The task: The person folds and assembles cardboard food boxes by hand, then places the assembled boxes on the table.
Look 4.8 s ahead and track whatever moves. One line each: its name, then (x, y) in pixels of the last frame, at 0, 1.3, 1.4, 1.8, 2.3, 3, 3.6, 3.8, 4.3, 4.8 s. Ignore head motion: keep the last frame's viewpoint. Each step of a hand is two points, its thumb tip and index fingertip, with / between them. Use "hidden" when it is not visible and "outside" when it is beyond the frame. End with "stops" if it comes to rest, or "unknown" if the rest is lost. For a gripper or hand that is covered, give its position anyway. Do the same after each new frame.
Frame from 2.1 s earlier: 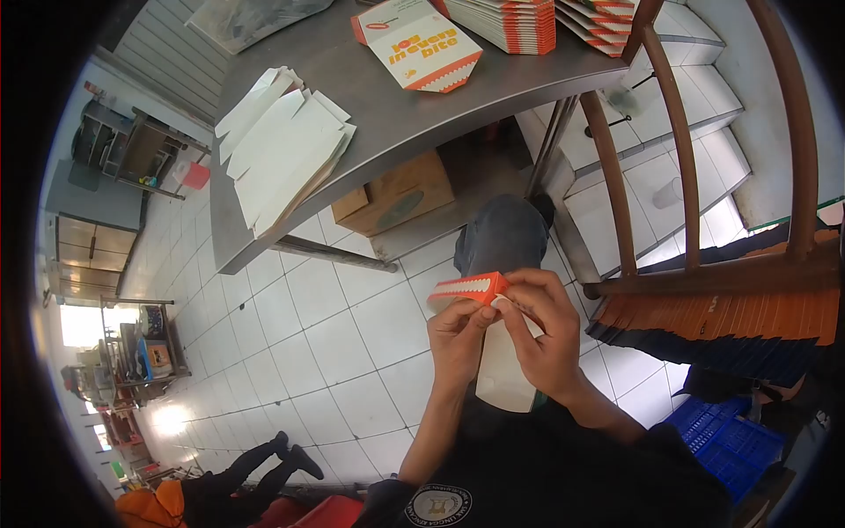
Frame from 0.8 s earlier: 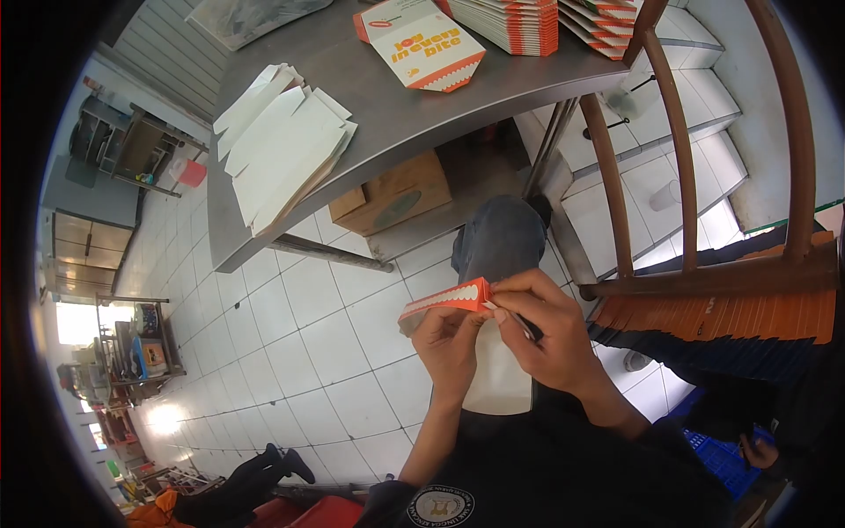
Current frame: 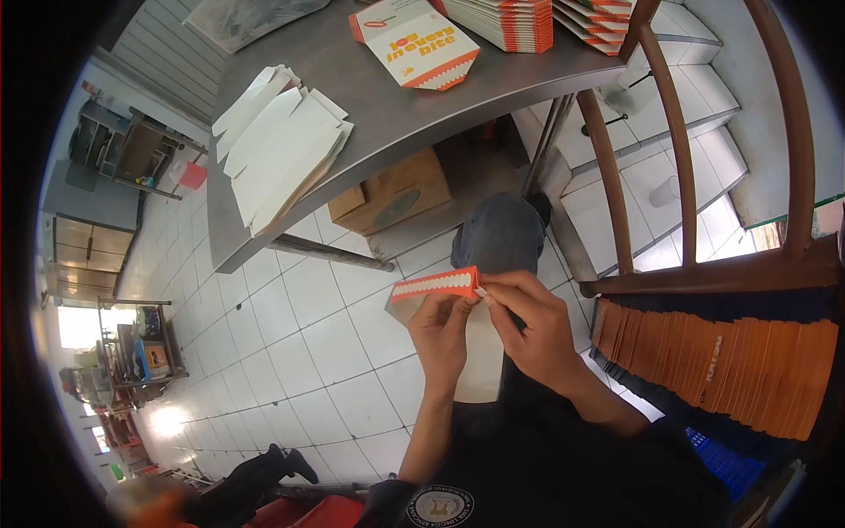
orange and white printed food box: (462, 323) (487, 295) (487, 299) (488, 294) (487, 272) (526, 266) (543, 271) (543, 267) (538, 242) (522, 261)
left hand: (472, 294)/(471, 287) (481, 255)/(480, 252) (482, 258)/(482, 257) (493, 265)/(491, 263) (548, 317)/(528, 286) (496, 277)/(488, 259) (510, 266)/(489, 252) (498, 253)/(482, 252) (497, 255)/(500, 252) (476, 260)/(479, 258)
right hand: (491, 301)/(486, 286) (621, 246)/(620, 223) (779, 286)/(801, 259) unknown

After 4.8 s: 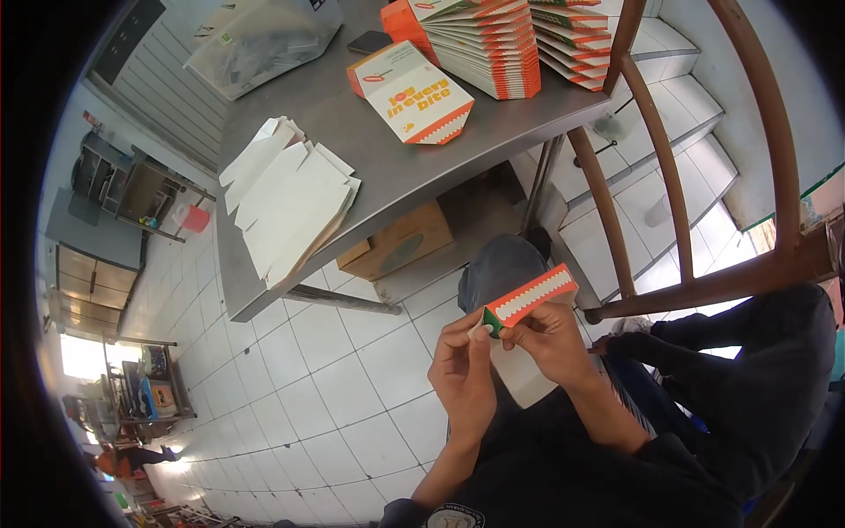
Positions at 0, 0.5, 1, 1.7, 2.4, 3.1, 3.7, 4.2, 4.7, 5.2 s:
orange and white printed food box: (531, 330) (527, 320) (557, 307) (550, 302) (500, 320) (422, 356) (444, 345) (458, 330) (480, 328) (476, 371)
left hand: (484, 334)/(487, 331) (469, 330)/(471, 326) (488, 322)/(485, 311) (474, 324)/(473, 320) (472, 332)/(461, 322) (410, 351)/(406, 343) (425, 359)/(411, 371) (441, 350)/(423, 355) (460, 338)/(442, 336) (449, 330)/(431, 333)
right hand: (499, 329)/(493, 322) (485, 332)/(480, 320) (500, 318)/(511, 315) (504, 327)/(499, 312) (496, 317)/(503, 301) (397, 344)/(410, 334) (442, 332)/(451, 325) (456, 323)/(446, 322) (473, 315)/(468, 312) (456, 320)/(449, 317)

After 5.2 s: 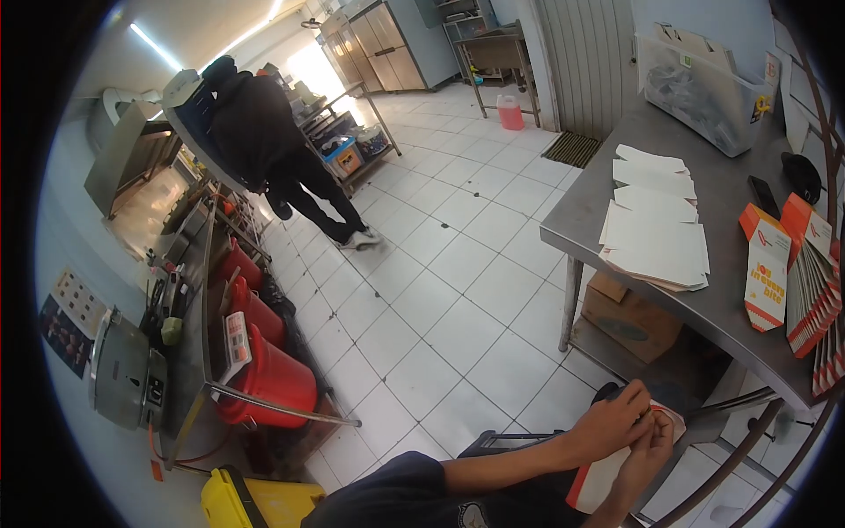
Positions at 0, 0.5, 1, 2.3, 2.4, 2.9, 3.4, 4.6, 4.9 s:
orange and white printed food box: (623, 455) (593, 482) (612, 470) (764, 249) (757, 255) (752, 240) (772, 260) stops
orange and white printed food box: (766, 268) (766, 268) (766, 268) (766, 268) (751, 316) (749, 269) (768, 313) stops
left hand: (646, 419)/(639, 408) (637, 424)/(619, 419) (621, 448)/(616, 448) (643, 278)/(639, 243) (635, 285)/(632, 253) (635, 283)/(629, 252) (631, 292)/(628, 263) (657, 306)/(661, 265) (655, 258)/(618, 210)
right hand: (652, 419)/(649, 412) (668, 441)/(645, 442) (690, 452)/(669, 447) (749, 252)/(775, 260) (739, 265)/(765, 270) (736, 264)/(762, 269) (671, 255)/(704, 257) (730, 255)/(729, 260) (729, 252)/(720, 254)

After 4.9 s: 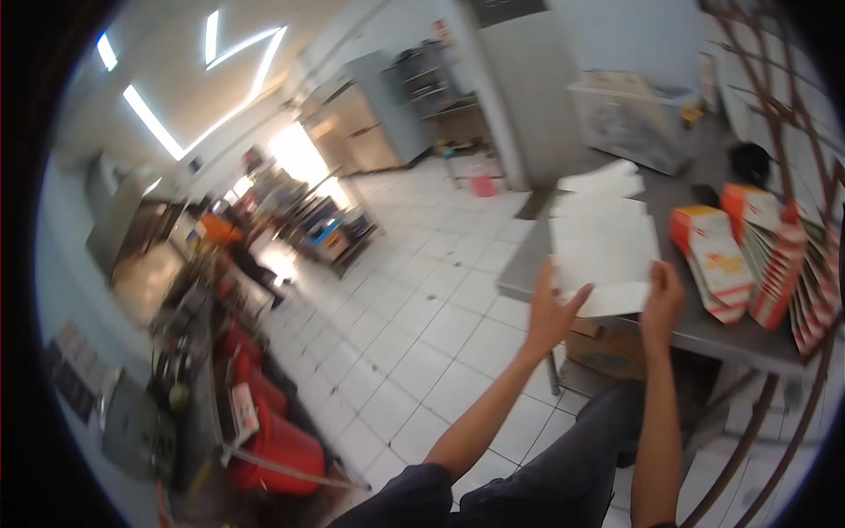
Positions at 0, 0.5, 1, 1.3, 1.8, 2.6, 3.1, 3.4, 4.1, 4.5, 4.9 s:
white die-cut cardboard box blank: (602, 244) (613, 215) (634, 207) (627, 214) (602, 227) (621, 249) (573, 294) (569, 416) (571, 432) (582, 422) (595, 410)
left hand: (587, 288)/(550, 256) (566, 263)/(562, 259) (593, 266)/(587, 265) (621, 284)/(618, 263) (601, 283)/(609, 284) (575, 351)/(567, 351) (514, 355)/(522, 341) (494, 437)/(531, 445) (531, 440)/(541, 424) (542, 415)/(536, 411) (564, 467)/(562, 448)
right hand: (656, 263)/(652, 267) (651, 264)/(667, 262) (665, 261)/(665, 266) (666, 261)/(658, 269) (659, 267)/(665, 256) (668, 262)/(678, 258) (695, 313)/(706, 299) (638, 416)/(641, 420) (608, 445)/(623, 427) (635, 425)/(654, 405) (595, 451)/(604, 443)

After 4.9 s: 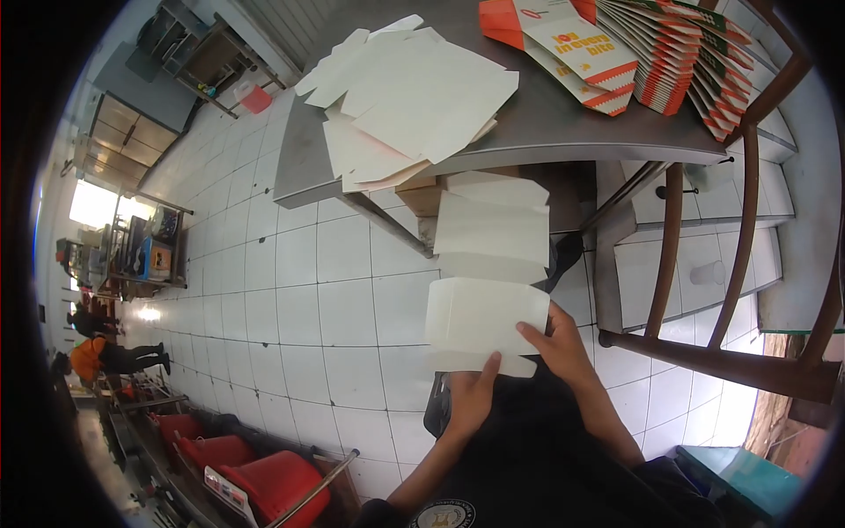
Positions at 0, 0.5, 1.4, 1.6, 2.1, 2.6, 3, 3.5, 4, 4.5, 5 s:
white die-cut cardboard box blank: (488, 275) (494, 255) (490, 310) (468, 298) (498, 279) (498, 264) (508, 269) (497, 270) (493, 268) (456, 258) (454, 255)
left hand: (496, 357)/(479, 334) (476, 331)/(463, 304) (406, 327)/(415, 338) (393, 260)/(404, 255) (479, 328)/(462, 325) (492, 350)/(486, 309) (469, 340)/(460, 335) (492, 360)/(487, 334) (518, 349)/(510, 333) (516, 332)/(515, 314) (509, 326)/(509, 317)
right hand: (520, 323)/(523, 305) (519, 310)/(526, 297) (542, 271)/(537, 218) (539, 281)/(541, 260) (543, 336)/(550, 315) (516, 344)/(517, 307) (531, 344)/(541, 341) (507, 359)/(512, 335) (531, 318)/(535, 306) (523, 316)/(524, 314) (529, 347)/(519, 329)

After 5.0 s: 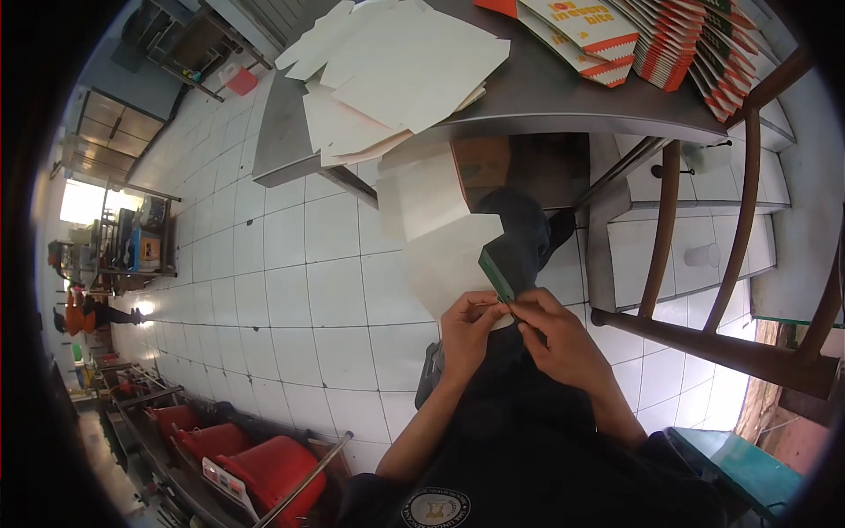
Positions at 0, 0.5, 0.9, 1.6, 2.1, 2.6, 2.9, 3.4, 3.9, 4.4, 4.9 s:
white die-cut cardboard box blank: (442, 231) (464, 234) (477, 227) (505, 214) (478, 209) (474, 215) (487, 219) (515, 233) (524, 229) (514, 226) (511, 218)
left hand: (501, 305)/(500, 296) (424, 292)/(416, 283) (462, 301)/(460, 306) (481, 313)/(480, 308) (471, 310)/(470, 302) (470, 313)/(464, 303) (475, 316)/(470, 306) (476, 314)/(471, 304) (478, 309)/(471, 302) (479, 309)/(474, 301) (499, 305)/(492, 290)
right hand: (522, 328)/(511, 309) (532, 291)/(539, 292) (490, 319)/(491, 308) (497, 308)/(501, 311) (487, 305)/(491, 305) (486, 307)/(490, 304) (492, 304)/(496, 302) (485, 306)/(486, 298) (492, 301)/(494, 303) (490, 302)/(490, 303) (517, 291)/(518, 289)

